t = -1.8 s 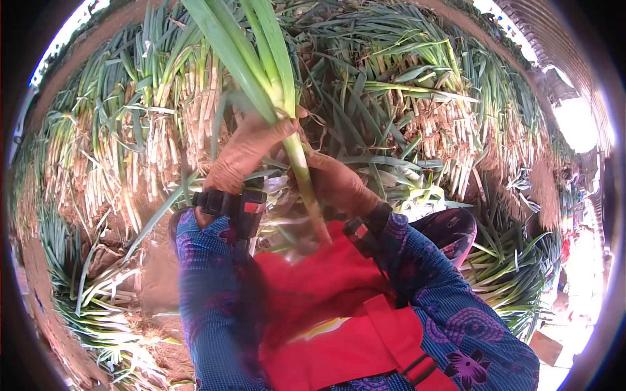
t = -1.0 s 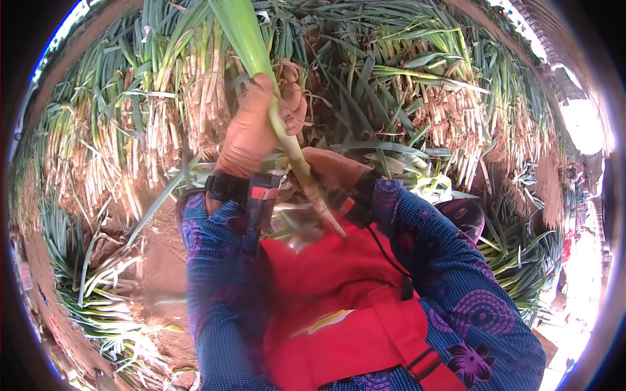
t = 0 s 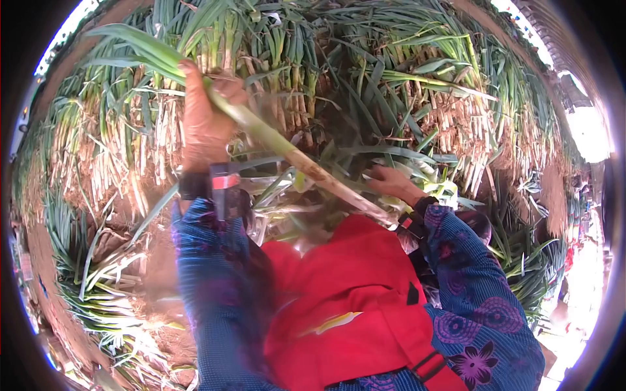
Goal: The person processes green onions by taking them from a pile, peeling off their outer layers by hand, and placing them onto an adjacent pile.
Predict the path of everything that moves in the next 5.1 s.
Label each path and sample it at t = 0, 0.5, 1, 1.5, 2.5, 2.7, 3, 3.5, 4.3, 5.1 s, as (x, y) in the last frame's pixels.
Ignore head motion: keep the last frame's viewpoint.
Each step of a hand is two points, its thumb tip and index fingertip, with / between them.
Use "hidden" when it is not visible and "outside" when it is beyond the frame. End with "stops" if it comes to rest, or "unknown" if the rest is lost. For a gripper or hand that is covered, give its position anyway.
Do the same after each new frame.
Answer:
green onion: (240, 115) (264, 121) (271, 130) (251, 131) (236, 113) (245, 112) (233, 114) (212, 146) (221, 143) (254, 128)
left hand: (181, 65)/(216, 70) (254, 81)/(253, 81) (264, 88)/(265, 88) (222, 90)/(221, 91) (182, 101)/(192, 102) (183, 101)/(197, 99) (167, 112)/(178, 109) (142, 146)/(152, 145) (181, 134)/(182, 128) (243, 114)/(245, 110)
right hand: (370, 187)/(368, 176) (300, 167)/(294, 156) (301, 176)/(302, 165) (366, 151)/(359, 146) (308, 128)/(283, 124) (308, 124)/(302, 131) (352, 160)/(346, 165) (495, 170)/(485, 159) (380, 189)/(373, 189) (366, 174)/(363, 144)

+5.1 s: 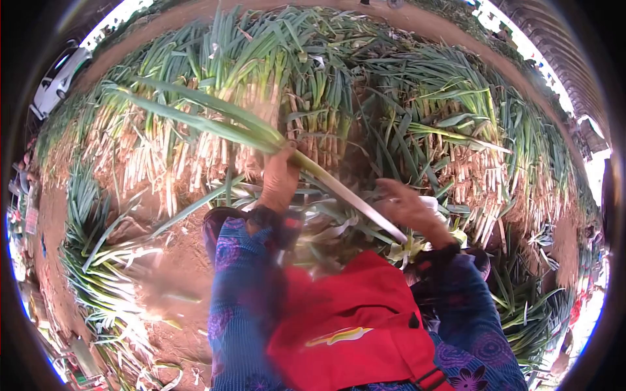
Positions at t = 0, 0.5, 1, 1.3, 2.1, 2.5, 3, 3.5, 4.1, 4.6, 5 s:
green onion: (295, 157) (315, 153) (376, 155) (560, 198) (512, 345) hidden hidden hidden hidden hidden hidden
green onion: hidden hidden hidden hidden hidden hidden (346, 131) (346, 131) (346, 131) (345, 128) (359, 120)
left hand: (288, 144)/(290, 141) (279, 130)/(306, 123) (254, 146)/(249, 141) (389, 205)/(389, 199) (408, 270)/(407, 267) (341, 210)/(345, 203) (299, 113)/(301, 110) (294, 115)/(294, 116) (313, 129)/(313, 131) (311, 129)/(312, 130) (317, 139)/(317, 137)
right hand: (381, 206)/(381, 182) (346, 225)/(334, 224) (419, 222)/(395, 220) (540, 252)/(530, 238) (505, 331)/(505, 331) (497, 218)/(492, 209) (365, 166)/(360, 167) (342, 170)/(342, 163) (347, 211)/(344, 212) (342, 157)/(347, 159) (363, 158)/(366, 160)

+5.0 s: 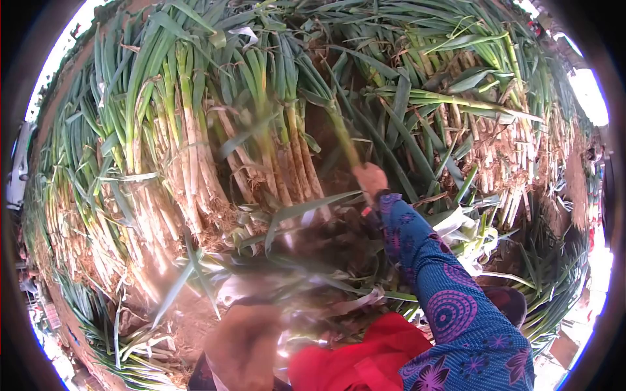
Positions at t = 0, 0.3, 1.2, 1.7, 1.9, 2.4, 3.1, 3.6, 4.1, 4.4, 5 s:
green onion: (338, 122) (400, 163) hidden (537, 388) (542, 377) (540, 389) (512, 303) outside outside outside outside
left hand: (272, 331)/(270, 311) (311, 350)/(318, 337) (448, 316)/(456, 293) (497, 358)/(486, 321) (479, 345)/(478, 313) (487, 389)/(478, 360) outside outside/(387, 358) (267, 339)/(290, 296) (335, 384)/(295, 365) outside
right hand: (356, 171)/(360, 170) (418, 203)/(413, 207) (469, 381)/(466, 359) (468, 384)/(459, 376) (475, 384)/(462, 382) (479, 367)/(461, 376) (461, 302)/(450, 294) (444, 390)/(425, 372) (395, 366)/(381, 350) (394, 353)/(386, 341) (518, 252)/(507, 248)

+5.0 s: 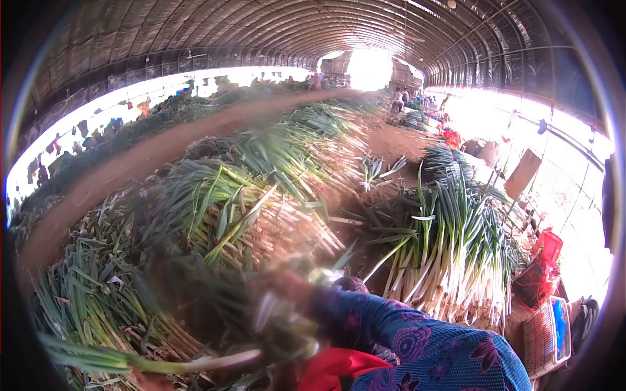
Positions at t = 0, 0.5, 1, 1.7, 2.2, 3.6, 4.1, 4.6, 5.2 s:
green onion: (147, 366) (190, 349) (194, 351) (197, 352) (196, 352) (180, 355) (174, 363) (169, 372) (145, 369)
left hand: (166, 372)/(138, 359) (186, 353)/(192, 347) (188, 350)/(192, 346) (192, 351)/(192, 347) (191, 355)/(191, 346) (186, 364)/(190, 354) unknown
right hand: (263, 276)/(260, 281) (205, 353)/(202, 351) (199, 349)/(200, 350) (205, 345)/(199, 342) (214, 357)/(208, 361) (226, 372)/(220, 369) unknown

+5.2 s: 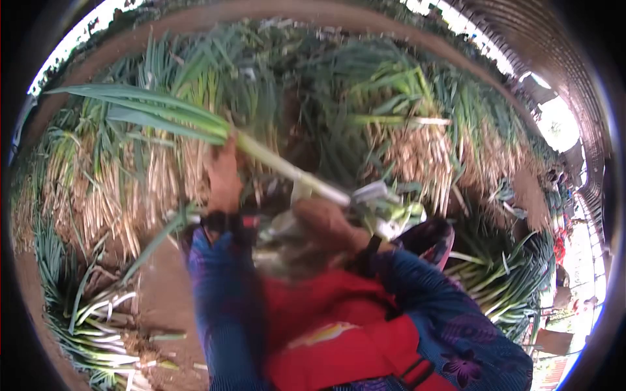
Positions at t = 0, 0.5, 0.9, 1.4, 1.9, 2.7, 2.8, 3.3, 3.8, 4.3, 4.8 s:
green onion: (240, 140) (220, 140) (242, 151) (246, 157) (251, 157) (228, 152) (220, 153) (213, 160) (229, 158) (227, 157) (226, 163)
left hand: (231, 134)/(230, 132) (207, 128)/(201, 129) (239, 132)/(230, 128) (242, 133)/(234, 128) (249, 136)/(240, 131) (215, 135)/(212, 135) (206, 136)/(200, 137) (190, 142)/(201, 142) (209, 138)/(219, 143) (206, 138)/(220, 144) (226, 136)/(231, 138)
right hand: (304, 227)/(302, 218) (345, 214)/(345, 203) (298, 202)/(299, 195) (297, 210)/(293, 204) (290, 210)/(293, 206) (303, 202)/(300, 201) (312, 194)/(307, 193) (332, 193)/(330, 187) (277, 205)/(279, 199) (279, 201)/(281, 197) (297, 207)/(297, 209)

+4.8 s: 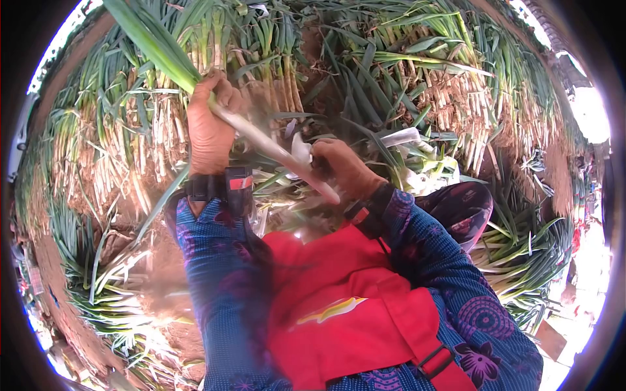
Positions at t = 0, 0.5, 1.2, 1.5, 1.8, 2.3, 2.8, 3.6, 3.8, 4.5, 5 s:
green onion: (217, 108) (211, 114) (213, 108) (221, 110) (223, 112) (224, 114) (333, 100) (492, 129) (490, 129) (485, 130) (477, 128)
left hand: (214, 73)/(222, 75) (184, 80)/(199, 74) (191, 77)/(197, 84) (195, 78)/(200, 82) (200, 77)/(206, 80) (202, 77)/(207, 82) (317, 100)/(319, 86) (433, 181)/(428, 169) (436, 181)/(430, 171) (418, 174)/(418, 169) (387, 149)/(383, 139)
right hand: (315, 155)/(315, 158) (396, 146)/(383, 150) (351, 151)/(350, 142) (319, 170)/(306, 167) (314, 184)/(303, 181) (309, 187)/(298, 184) (327, 101)/(316, 98) (511, 114)/(502, 110) (510, 112)/(500, 108) (503, 115)/(491, 112) (497, 116)/(487, 113)

